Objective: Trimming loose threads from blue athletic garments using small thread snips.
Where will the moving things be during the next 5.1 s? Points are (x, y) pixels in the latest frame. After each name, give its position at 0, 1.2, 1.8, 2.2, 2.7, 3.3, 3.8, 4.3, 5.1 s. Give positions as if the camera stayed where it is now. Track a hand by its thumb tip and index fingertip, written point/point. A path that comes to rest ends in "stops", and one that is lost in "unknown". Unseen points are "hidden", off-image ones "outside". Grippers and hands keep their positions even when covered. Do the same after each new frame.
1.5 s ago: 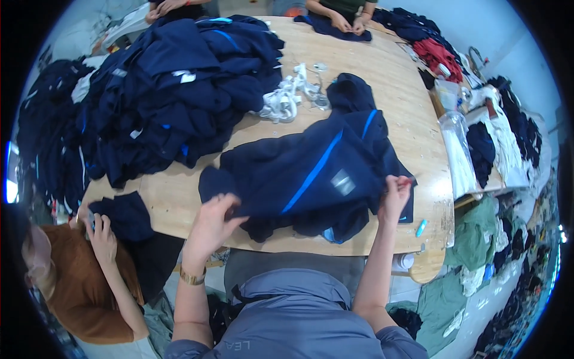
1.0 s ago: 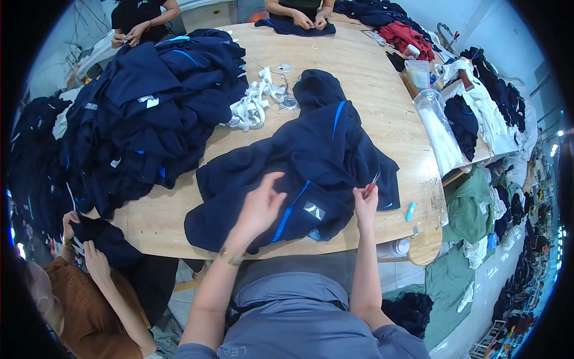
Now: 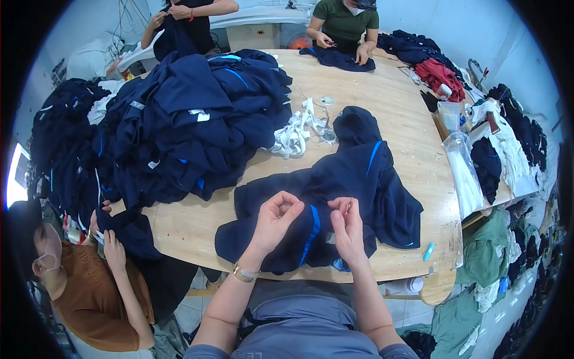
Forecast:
small red-handled thread snips: (345, 212) (322, 231) (338, 206) (301, 251) (331, 244) (326, 231) (325, 229) (324, 227) (330, 238)
left hand: (301, 206)/(300, 206) (303, 211)/(301, 193) (305, 213)/(303, 191) (304, 214)/(313, 228) (287, 211)/(301, 219) (302, 226)/(313, 227) (299, 225)/(311, 227) (300, 227)/(308, 233) (285, 214)/(302, 216)
right hand: (329, 212)/(340, 212) (314, 236)/(333, 233) (316, 227)/(332, 219) (310, 243)/(310, 241) (321, 240)/(333, 243) (317, 237)/(332, 237) (318, 235)/(332, 236) stops

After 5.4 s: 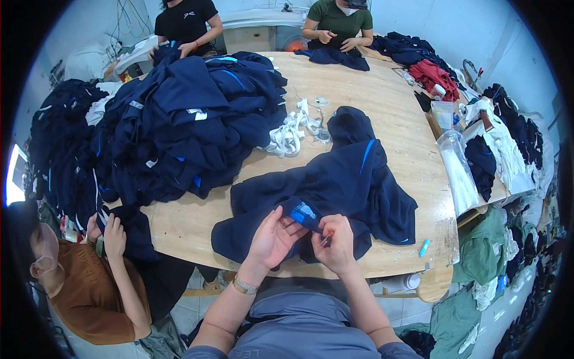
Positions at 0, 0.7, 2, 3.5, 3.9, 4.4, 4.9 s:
navy athletic garment with blue stripes: (320, 188) (322, 188) (319, 205) (313, 202) (321, 200) stops
small red-handled thread snips: (326, 240) (318, 228) (419, 212) (378, 188) (335, 227) (318, 233) (317, 237)
left hand: (277, 208)/(296, 208) (300, 219)/(293, 201) (231, 215)/(230, 208) (265, 207)/(268, 195) (287, 222)/(290, 209) (284, 215)/(289, 206) (288, 217)/(289, 207)
right hand: (314, 234)/(325, 230) (309, 233)/(324, 235) (400, 212)/(409, 216) (356, 190)/(366, 190) (319, 230)/(331, 227) (309, 239)/(324, 242) (312, 241)/(326, 245)

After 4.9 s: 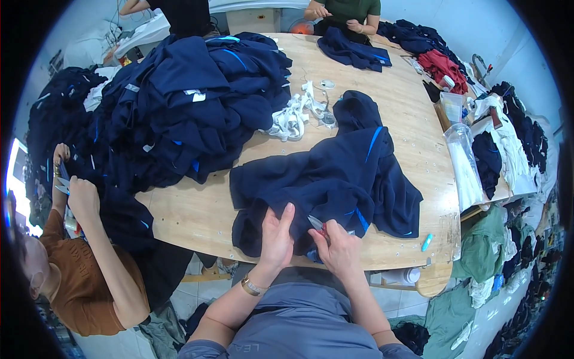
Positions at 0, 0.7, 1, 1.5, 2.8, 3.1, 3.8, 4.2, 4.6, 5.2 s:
navy athletic garment with blue stripes: (327, 184) (325, 186) (323, 182) (323, 182) (326, 182) (325, 183) (320, 193) (316, 196) (318, 193) (321, 198)
small red-handled thread snips: (319, 226) (354, 176) (338, 199) (333, 212) (325, 221) (325, 221) (301, 179) (396, 178) (370, 195) (394, 209)
left hand: (290, 205)/(291, 195) (299, 213)/(295, 225) (281, 193)/(293, 209) (295, 203)/(307, 213) (311, 219)/(309, 202) (313, 222)/(310, 204) (267, 242)/(255, 232) (236, 212)/(242, 203) (264, 211)/(263, 203) (257, 234)/(262, 264)
right hand: (313, 231)/(328, 235) (325, 183)/(338, 186) (316, 198)/(330, 200) (316, 208)/(329, 206) (317, 227)/(333, 229) (319, 227)/(334, 228) (299, 196)/(309, 184) (378, 187)/(385, 186) (359, 201)/(368, 200) (371, 211)/(382, 216)

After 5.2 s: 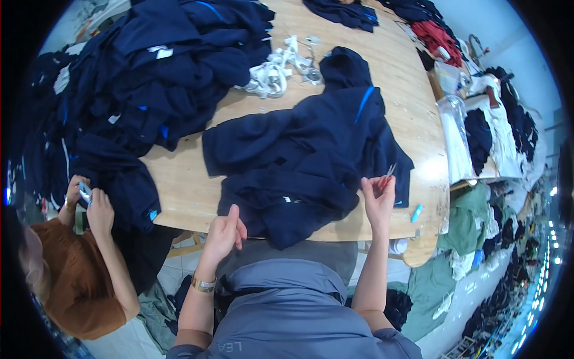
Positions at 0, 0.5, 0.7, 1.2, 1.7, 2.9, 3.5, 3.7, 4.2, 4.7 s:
navy athletic garment with blue stripes: (307, 162) (312, 156) (315, 152) (309, 151) (311, 150) (306, 149) stops
small red-handled thread snips: (387, 178) (371, 174) (341, 156) (304, 177) (312, 162) (310, 149) (321, 132) (289, 149) (301, 142) (304, 141)
left hand: (236, 205)/(243, 238) (323, 215)/(310, 210) (302, 200)/(312, 171) (262, 176)/(263, 185) (277, 193)/(277, 187) (267, 190)/(266, 180) stops
right hand: (362, 179)/(374, 184) (348, 182)/(360, 186) (321, 172)/(334, 172) (282, 198)/(300, 185) (298, 195)/(305, 176) (287, 167)/(303, 158) (290, 155)/(308, 149) (278, 174)/(290, 160) (281, 165)/(296, 157) (287, 161)/(297, 156)

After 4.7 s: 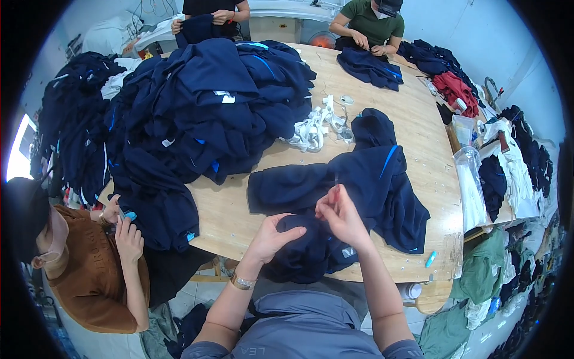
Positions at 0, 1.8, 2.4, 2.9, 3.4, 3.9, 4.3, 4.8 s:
navy athletic garment with blue stripes: (338, 195) (337, 201) (338, 197) (336, 197) (329, 206) stops
small red-handled thread snips: (336, 190) (352, 184) (319, 216) (319, 217) (334, 192) (360, 189) (387, 222) (340, 212)
left hand: (304, 231)/(304, 221) (307, 208)/(307, 205) (306, 205)/(306, 203) (307, 205)/(308, 205) (259, 182)/(266, 183) (261, 235)/(263, 237) (248, 205)/(263, 202) (272, 220)/(262, 218)
right hand: (321, 206)/(330, 202) (340, 193)/(343, 201) (318, 223)/(333, 224) (316, 223)/(332, 223) (321, 202)/(328, 203) (348, 199)/(358, 187) (376, 236)/(384, 226) (334, 235)/(343, 215)

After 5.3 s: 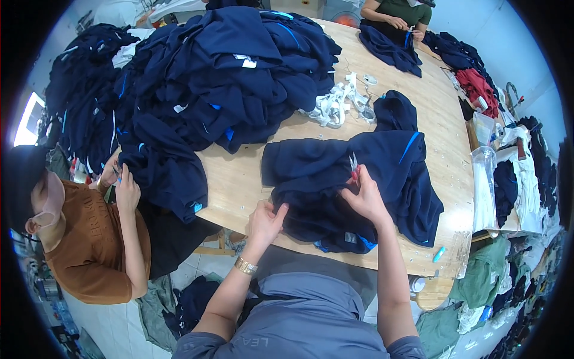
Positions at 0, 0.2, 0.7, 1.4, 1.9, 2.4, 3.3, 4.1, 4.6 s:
small red-handled thread snips: (354, 170) (368, 157) (318, 216) (330, 230) (349, 210) (333, 209) (359, 205) (335, 213) (316, 223)
left hand: (286, 208)/(273, 209) (284, 212)/(276, 209) (280, 213)/(275, 208) (298, 196)/(306, 203) (290, 192)/(300, 189) (283, 193)/(291, 190) (282, 238)/(284, 228) (289, 233)/(288, 228) (275, 218)/(270, 219)
right hand: (345, 190)/(355, 178) (357, 176)/(369, 168) (327, 227)/(327, 216) (334, 224)/(340, 222) (333, 208)/(345, 210) (315, 214)/(331, 212) (338, 213)/(350, 217) (326, 220)/(334, 228) (310, 234)/(325, 231)

